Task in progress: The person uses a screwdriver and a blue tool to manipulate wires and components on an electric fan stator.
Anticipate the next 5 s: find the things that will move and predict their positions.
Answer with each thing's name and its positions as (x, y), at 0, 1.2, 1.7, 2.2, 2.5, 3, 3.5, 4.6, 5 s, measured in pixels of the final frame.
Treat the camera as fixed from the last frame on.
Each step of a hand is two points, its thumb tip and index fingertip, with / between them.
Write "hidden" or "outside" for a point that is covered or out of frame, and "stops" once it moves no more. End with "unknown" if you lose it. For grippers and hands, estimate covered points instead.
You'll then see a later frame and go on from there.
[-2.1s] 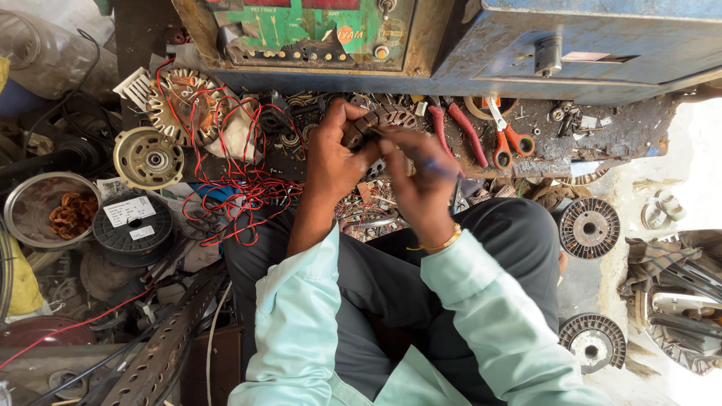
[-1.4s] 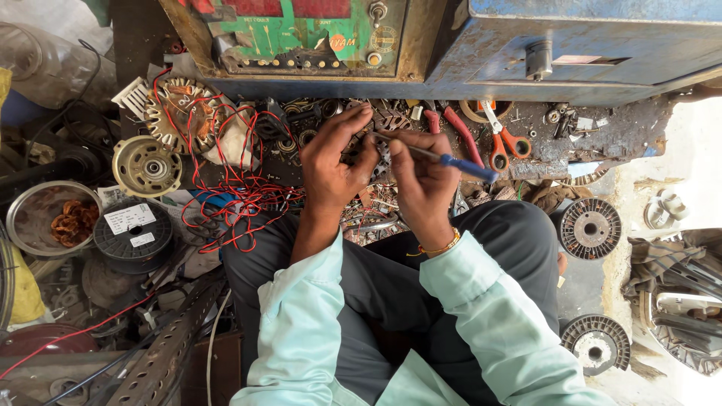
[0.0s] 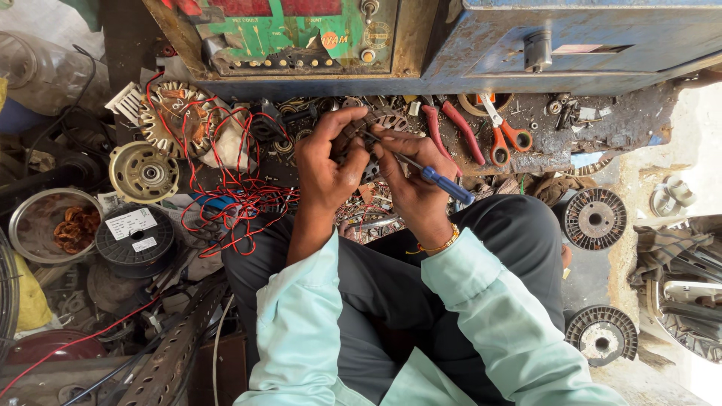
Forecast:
blue-handled screwdriver: (420, 168) (428, 157) (423, 160) (432, 153) (426, 161) (428, 158) (429, 158) (429, 151) (413, 171)

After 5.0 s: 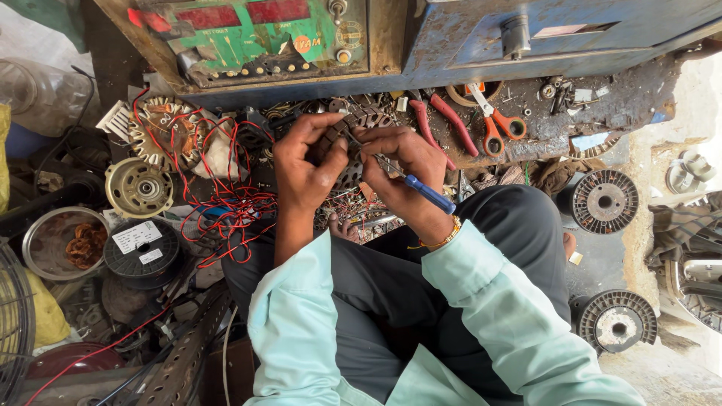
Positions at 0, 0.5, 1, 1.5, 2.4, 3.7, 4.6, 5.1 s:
blue-handled screwdriver: (402, 175) (401, 171) (400, 173) (409, 165) (412, 167) (431, 127) (380, 164) (397, 166)
left hand: (342, 144)/(338, 118) (345, 149)/(341, 113) (346, 150)/(344, 113) (347, 148)/(344, 110) (348, 147)/(346, 111) (350, 143)/(344, 114) (353, 153)/(341, 128) (363, 154)/(341, 125)
right hand: (364, 157)/(369, 149) (360, 155)/(372, 149) (361, 157)/(369, 149) (361, 150)/(369, 143) (367, 149)/(376, 143) (386, 134)/(385, 125) (347, 150)/(366, 159) (357, 147)/(389, 151)

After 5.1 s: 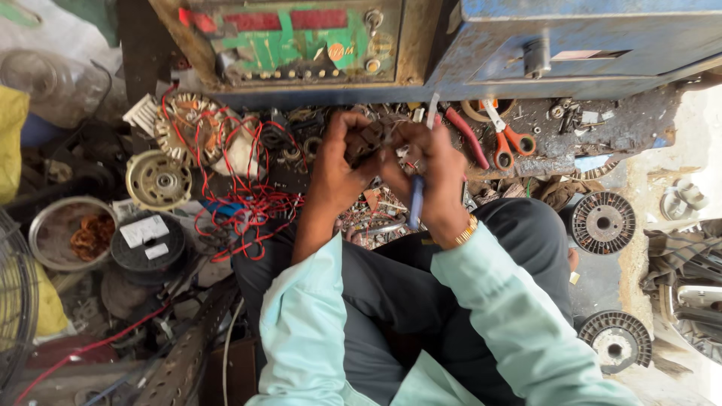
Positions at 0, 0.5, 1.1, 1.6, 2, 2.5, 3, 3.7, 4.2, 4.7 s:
blue-handled screwdriver: (422, 167) (416, 160) (400, 150) (432, 168) (443, 144) (436, 146) (435, 145) (432, 150) (438, 140) (439, 135)
left hand: (385, 155)/(366, 125) (385, 152)/(365, 126) (380, 151)/(366, 120) (389, 146)/(376, 117) (373, 135)/(368, 114) (370, 145)/(371, 110) stops
right hand: (383, 146)/(417, 151) (386, 149)/(397, 134) (381, 145)/(391, 127) (408, 139)/(409, 125) (406, 143)/(409, 130) (399, 145)/(407, 136) (400, 144)/(408, 138) (400, 142)/(404, 141) (400, 144)/(407, 138) (405, 139)/(411, 131)

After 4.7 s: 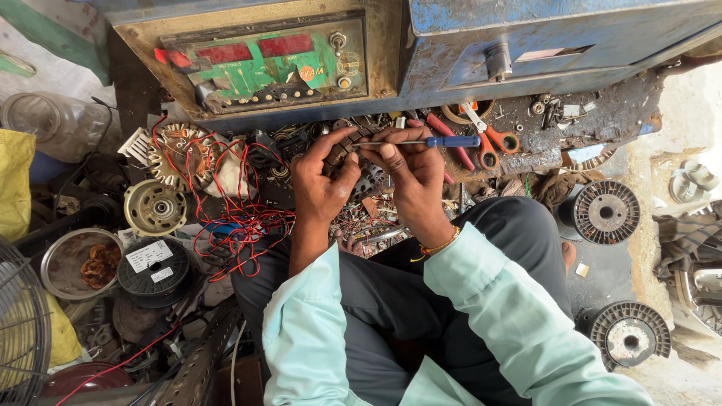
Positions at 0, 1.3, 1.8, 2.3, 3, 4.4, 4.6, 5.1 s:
blue-handled screwdriver: (419, 142) (414, 151) (413, 155) (437, 159) (409, 188) (416, 164) (416, 173) (402, 196)
left hand: (354, 157)/(352, 127) (357, 158)/(352, 128) (358, 158)/(352, 130) (349, 153)/(346, 140) (345, 160)/(351, 132) (348, 155)/(346, 126) stops
right hand: (386, 148)/(392, 140) (376, 154)/(384, 148) (378, 156)/(382, 152) (398, 151)/(404, 142) (377, 172)/(378, 158) (388, 143)/(383, 146) (389, 159)/(384, 153) (377, 176)/(380, 158)

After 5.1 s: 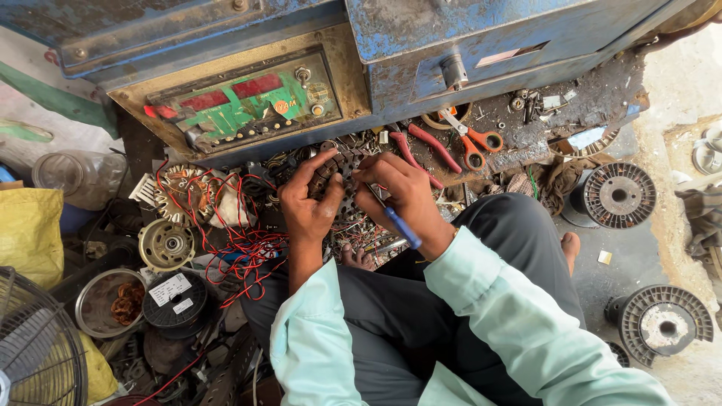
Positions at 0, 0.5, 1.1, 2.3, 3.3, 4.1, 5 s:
blue-handled screwdriver: (387, 210) (376, 209) (402, 183) (423, 160) (400, 197) (429, 191) (375, 211)
small dark slotted fan stator: (329, 176) (328, 176) (326, 176) (324, 179) (338, 193) (338, 190) (324, 180)
left hand: (338, 174)/(331, 149) (338, 172)/(331, 147) (338, 170)/(328, 146) (342, 172)/(326, 154) (349, 189)/(333, 169) (355, 195)/(346, 175) (337, 176)/(324, 163)
right hand: (362, 193)/(360, 176) (351, 185)/(356, 178) (370, 175)/(361, 167) (379, 160)/(380, 151) (377, 183)/(386, 173) (375, 176)/(370, 161) (347, 192)/(343, 180)

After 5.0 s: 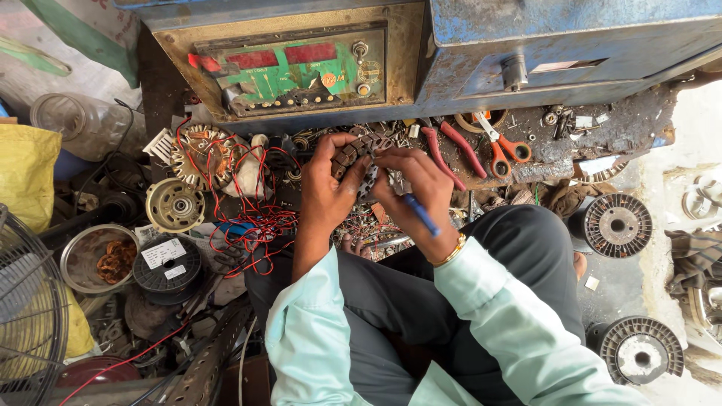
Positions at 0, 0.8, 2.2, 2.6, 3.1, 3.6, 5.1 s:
blue-handled screwdriver: (406, 196) (416, 163) (424, 144) (428, 150) (422, 149) (388, 175) (395, 201)
left hand: (367, 157)/(355, 141) (371, 157)/(361, 131) (369, 157)/(361, 128) (370, 156)/(358, 125) (370, 156)/(360, 127) (371, 161)/(363, 129) (373, 156)/(363, 133)
right hand: (380, 173)/(380, 160) (383, 159)/(385, 146) (393, 148)/(396, 141) (392, 152)/(396, 142) (390, 152)/(396, 144) (386, 177)/(379, 155) (378, 172)/(384, 165)

